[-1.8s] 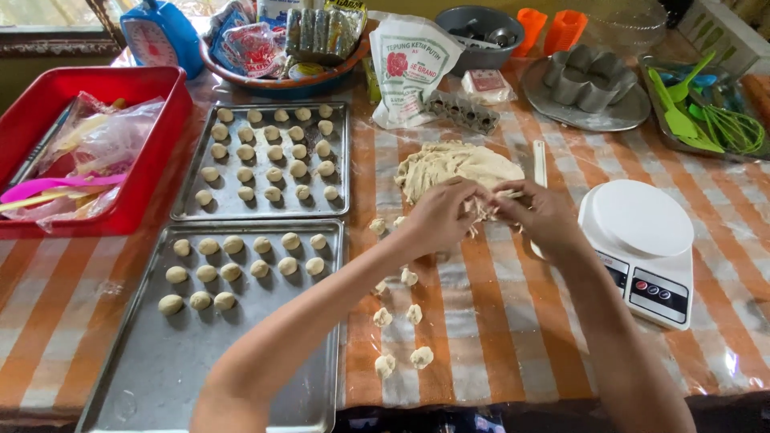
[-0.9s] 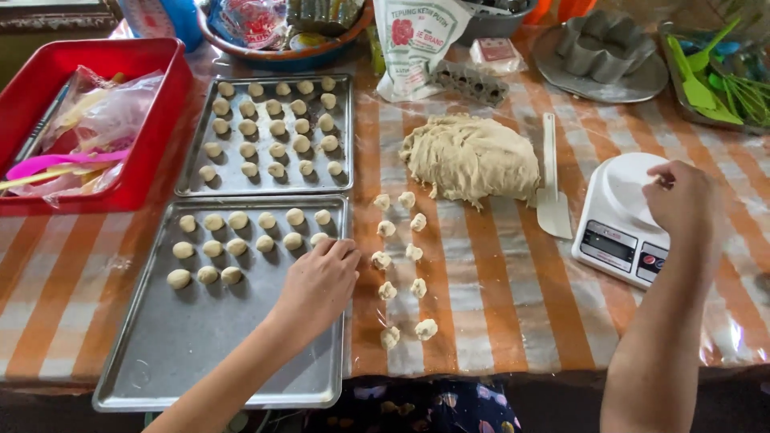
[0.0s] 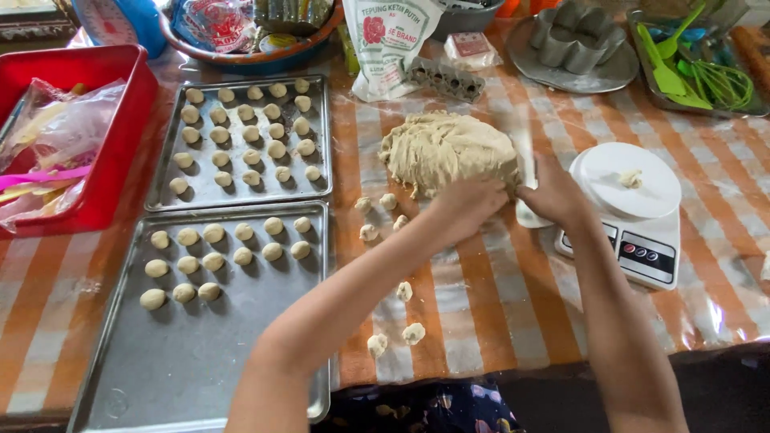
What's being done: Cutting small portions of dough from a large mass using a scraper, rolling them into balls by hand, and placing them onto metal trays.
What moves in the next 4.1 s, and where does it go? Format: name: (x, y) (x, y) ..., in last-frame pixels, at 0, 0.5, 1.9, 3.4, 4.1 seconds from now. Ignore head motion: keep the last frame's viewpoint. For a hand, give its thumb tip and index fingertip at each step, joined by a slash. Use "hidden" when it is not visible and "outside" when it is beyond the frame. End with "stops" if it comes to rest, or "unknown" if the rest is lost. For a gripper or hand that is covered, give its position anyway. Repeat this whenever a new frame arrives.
white plastic spatula: (526, 166) (617, 97) (513, 131) (526, 162) (526, 162)
small dough piece: (630, 179) (630, 179) (630, 179) (446, 313) (443, 311)
left hand: (481, 208)/(493, 208) (478, 207)/(489, 209) (470, 230)/(480, 224) (477, 211)/(476, 208) (495, 184)/(493, 168)
right hand: (504, 186)/(522, 154) (557, 145)/(572, 129) (492, 170)/(492, 163) (439, 335)/(431, 329) (484, 180)/(482, 160)

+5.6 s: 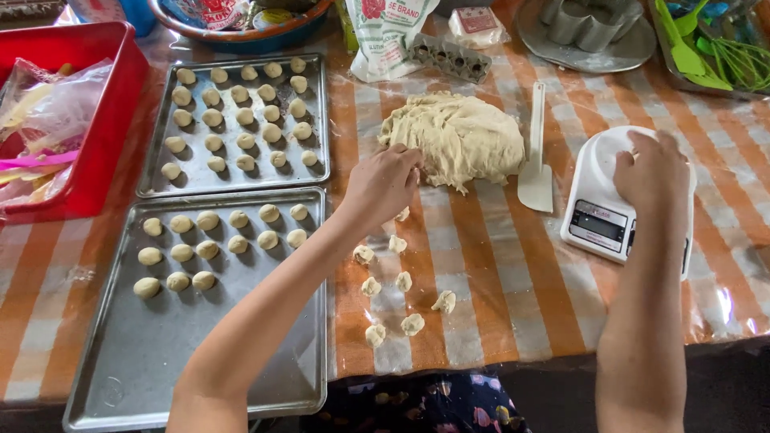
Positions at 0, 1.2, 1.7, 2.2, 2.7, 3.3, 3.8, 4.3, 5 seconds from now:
white plastic spatula: (537, 149) (537, 149) (537, 152) (578, 88) (472, 69) (407, 100) (478, 79) (434, 95) (430, 92)
left hand: (410, 174)/(414, 177) (309, 215)/(348, 202) (410, 160)/(398, 145) (383, 149)/(390, 159) (392, 158)/(396, 156) (392, 162)/(394, 160) (404, 163)/(400, 153) (386, 166)/(386, 164) (392, 164)/(392, 164)
right hand: (622, 153)/(630, 136) (548, 162)/(554, 145) (529, 169)/(535, 171) (561, 125)/(575, 118) (439, 111)/(484, 64) (404, 133)/(412, 95) (442, 117)/(480, 71) (416, 133)/(439, 87) (416, 134)/(436, 87)

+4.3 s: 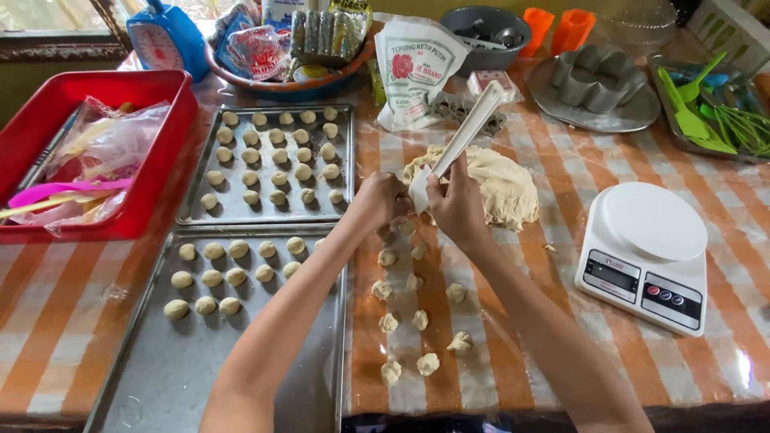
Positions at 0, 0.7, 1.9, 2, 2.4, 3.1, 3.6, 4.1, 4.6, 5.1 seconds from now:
white plastic spatula: (455, 148) (452, 145) (565, 162) (557, 170) (558, 188) stops
small dough piece: hidden hidden (403, 195) (405, 194) (413, 188) (428, 195) (530, 206) (660, 221) stops
left hand: (405, 207)/(405, 205) (411, 206)/(411, 205) (397, 193)/(410, 196) (398, 190)/(407, 197) (424, 200)/(413, 183) (422, 199)/(420, 196) (395, 223)/(417, 196) (378, 223)/(380, 243) (363, 248)/(360, 265) (355, 247)/(361, 262)
right hand: (436, 179)/(459, 140) (436, 180)/(456, 140) (554, 197)/(573, 171) (554, 196)/(560, 194) (420, 200)/(418, 198) (425, 204)/(426, 198) (692, 203)/(654, 194) (756, 206)/(741, 198) (733, 204)/(714, 195) (655, 222)/(657, 208)

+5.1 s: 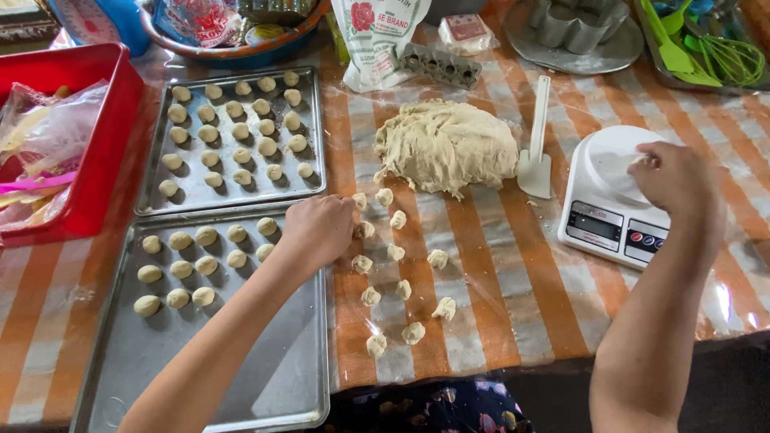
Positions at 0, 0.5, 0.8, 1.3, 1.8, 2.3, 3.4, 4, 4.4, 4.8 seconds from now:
white plastic spatula: (538, 138) (538, 138) (538, 138) (523, 130) (514, 93) (444, 105) (472, 96) (457, 106) (440, 112) (438, 113)
small dough piece: (641, 161) (517, 200) (430, 228) stops
left hand: (328, 221)/(336, 236) (346, 203)/(350, 205) (367, 190)/(371, 195) (407, 173)/(390, 157) (406, 172)/(404, 151) (393, 171)/(393, 163) (391, 176)/(395, 170) (386, 177)/(393, 174) (387, 169)/(380, 169) (383, 169)/(384, 165)
right hand: (636, 167)/(638, 151) (444, 224)/(433, 212) (443, 214)/(421, 212) (518, 159)/(535, 135) (447, 125)/(441, 103) (408, 134)/(415, 141) (431, 126)/(434, 124) (418, 138)/(424, 132) (408, 138)/(410, 137) (407, 136)/(411, 133)

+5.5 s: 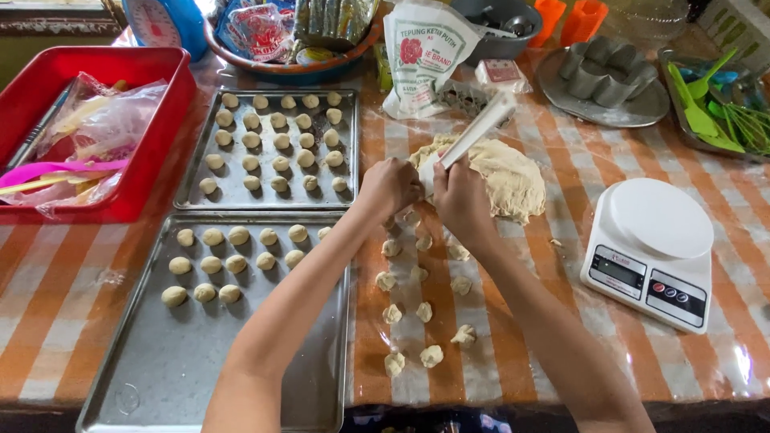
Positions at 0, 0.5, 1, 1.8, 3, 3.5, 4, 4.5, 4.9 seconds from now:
white plastic spatula: (463, 143) (490, 138) (528, 124) (572, 176) stops
small dough piece: hidden hidden (402, 183) hidden (651, 202) (651, 202) (571, 223) (482, 246) (484, 247)
left hand: (415, 191)/(414, 191) (403, 197)/(404, 191) (412, 191)/(412, 180) (464, 178)/(460, 160) (381, 194)/(399, 191) (399, 199)/(397, 190) (398, 199)/(390, 198) (484, 253)/(508, 234) (497, 384)/(496, 379)
right hand: (435, 168)/(441, 164) (444, 162)/(446, 155) (482, 169)/(490, 169) (461, 176)/(458, 166) (716, 188)/(693, 181) (665, 193)/(670, 174) (565, 217)/(564, 212) (473, 263)/(486, 250) (571, 213)/(563, 207)

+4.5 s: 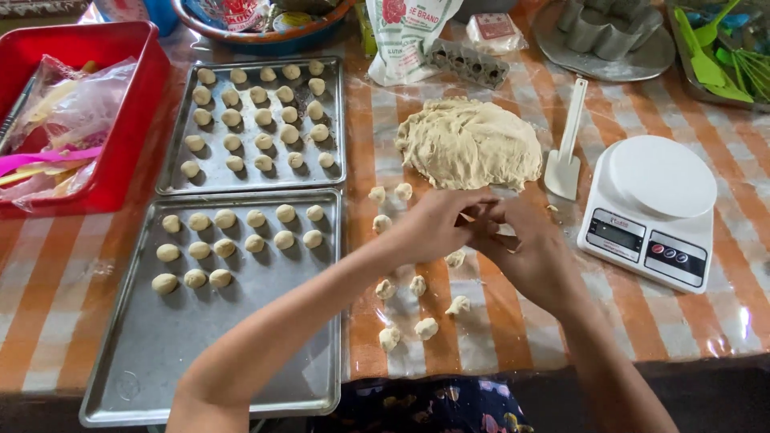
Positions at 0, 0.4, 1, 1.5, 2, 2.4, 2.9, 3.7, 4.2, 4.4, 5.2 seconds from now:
white plastic spatula: (569, 140) (569, 140) (571, 127) (610, 60) (458, 100) (512, 78) (447, 106) (463, 100) (468, 101) (461, 104) (464, 86)
left hand: (479, 225)/(504, 203) (496, 354)/(494, 350) (482, 220)/(487, 222) (404, 167)/(399, 162) (413, 165)/(414, 161) (428, 161)/(426, 158) (407, 169)/(410, 164) (407, 167)/(404, 164) (409, 168)/(402, 162) (405, 160)/(404, 160) (396, 170)/(397, 149)
right hand: (468, 235)/(482, 221) (569, 178)/(562, 171) (549, 159)/(568, 147) (571, 98)/(574, 87) (437, 128)/(430, 120) (462, 110)/(455, 104) (428, 137)/(427, 131) (434, 133)/(434, 129) (434, 125)/(431, 117) (426, 129)/(423, 121) (433, 120)/(432, 115)

